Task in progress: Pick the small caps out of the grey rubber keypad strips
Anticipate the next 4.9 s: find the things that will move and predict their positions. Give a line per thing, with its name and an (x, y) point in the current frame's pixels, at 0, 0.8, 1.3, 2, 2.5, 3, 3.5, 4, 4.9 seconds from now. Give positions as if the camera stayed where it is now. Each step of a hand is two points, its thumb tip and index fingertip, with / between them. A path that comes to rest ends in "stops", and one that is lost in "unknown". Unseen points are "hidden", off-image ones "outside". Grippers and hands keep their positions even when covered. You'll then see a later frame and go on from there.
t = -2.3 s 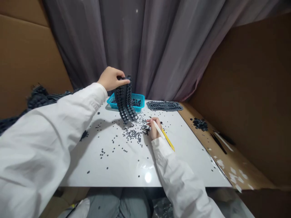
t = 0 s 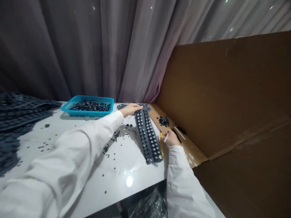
white pick tool: (166, 138) (163, 139) (170, 137) (171, 134) (166, 137) (167, 145) (168, 148) (168, 146) (166, 144)
left hand: (144, 108)/(143, 108) (142, 113)/(142, 110) (141, 151)/(143, 149) (145, 150)/(145, 150) (145, 149)/(145, 150) (145, 146)/(144, 150) stops
right hand: (162, 127)/(163, 125) (161, 139)/(164, 135) (158, 126)/(160, 130) (164, 126)/(160, 125) (154, 138)/(154, 138) (150, 147)/(150, 147) (151, 148)/(150, 148) (151, 147)/(151, 146) (152, 145)/(152, 146)

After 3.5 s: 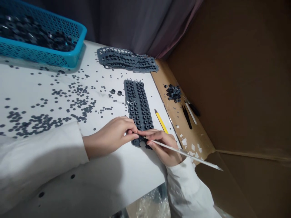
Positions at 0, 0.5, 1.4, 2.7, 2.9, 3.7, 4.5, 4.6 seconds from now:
white pick tool: (183, 153) (184, 152) (182, 147) (182, 172) (185, 155) (182, 158) (171, 183) (173, 177)
right hand: (148, 142)/(147, 142) (150, 142)/(149, 141) (151, 140)/(150, 139) (147, 143)/(144, 141) (153, 139)/(151, 137) (148, 142)/(147, 142) (144, 142)/(136, 138) (145, 142)/(139, 140)

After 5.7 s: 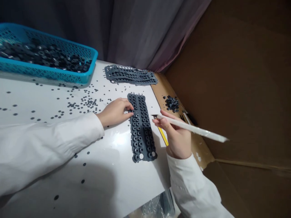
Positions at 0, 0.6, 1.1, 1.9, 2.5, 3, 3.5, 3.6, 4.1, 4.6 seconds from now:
white pick tool: (190, 128) (161, 115) (160, 119) (159, 123) (156, 130) (162, 118) (162, 112) (162, 112) (160, 115) (160, 116)
right hand: (161, 116)/(160, 112) (140, 111)/(140, 110) (138, 114)/(137, 113) (138, 115)/(135, 114) (136, 118)/(132, 115) (141, 110)/(140, 110) (144, 108)/(144, 109) (144, 107)/(144, 109) (139, 113)/(138, 113) (138, 113)/(137, 112)

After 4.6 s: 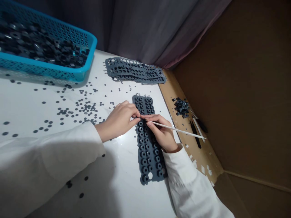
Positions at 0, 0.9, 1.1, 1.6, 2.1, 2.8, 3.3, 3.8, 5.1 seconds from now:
grey rubber strip with caps: (148, 139) (148, 139) (148, 139) (148, 139) (148, 139) (148, 139) (149, 138) hidden outside
white pick tool: (175, 129) (174, 137) (174, 135) (176, 129) (176, 134) (184, 134) (153, 115) hidden hidden
left hand: (139, 118)/(138, 119) (140, 117)/(138, 119) (140, 118)/(138, 119) (140, 117)/(138, 120) (139, 117)/(138, 119) (143, 118)/(144, 115) (128, 133)/(130, 128) unknown
right hand: (147, 122)/(146, 121) (148, 123)/(145, 123) (149, 121)/(145, 120) (148, 122)/(147, 121) (147, 123)/(144, 122) (161, 114)/(159, 111) (152, 114)/(162, 111) unknown

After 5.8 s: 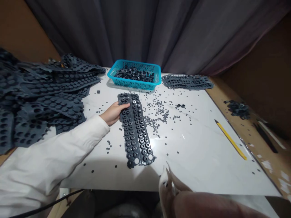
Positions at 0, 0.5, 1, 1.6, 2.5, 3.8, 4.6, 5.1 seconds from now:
white pick tool: hidden (158, 121) (156, 131) (156, 132) (180, 127) (165, 135) (169, 133) (170, 126)
left hand: (131, 105)/(131, 104) (133, 108)/(134, 103) (131, 103)/(135, 103) (131, 106)/(136, 106) (134, 117)/(135, 111) (138, 119)/(137, 118) stops

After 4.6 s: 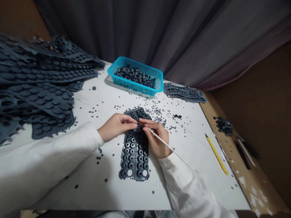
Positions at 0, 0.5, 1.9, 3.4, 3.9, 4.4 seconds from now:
white pick tool: (170, 148) (172, 141) (183, 125) (172, 121) stops
left hand: (138, 126)/(137, 126) (137, 125)/(137, 124) (133, 136)/(137, 118) unknown
right hand: (144, 129)/(145, 129) (144, 128)/(147, 129) (174, 116)/(172, 120) (176, 122)/(172, 125) stops

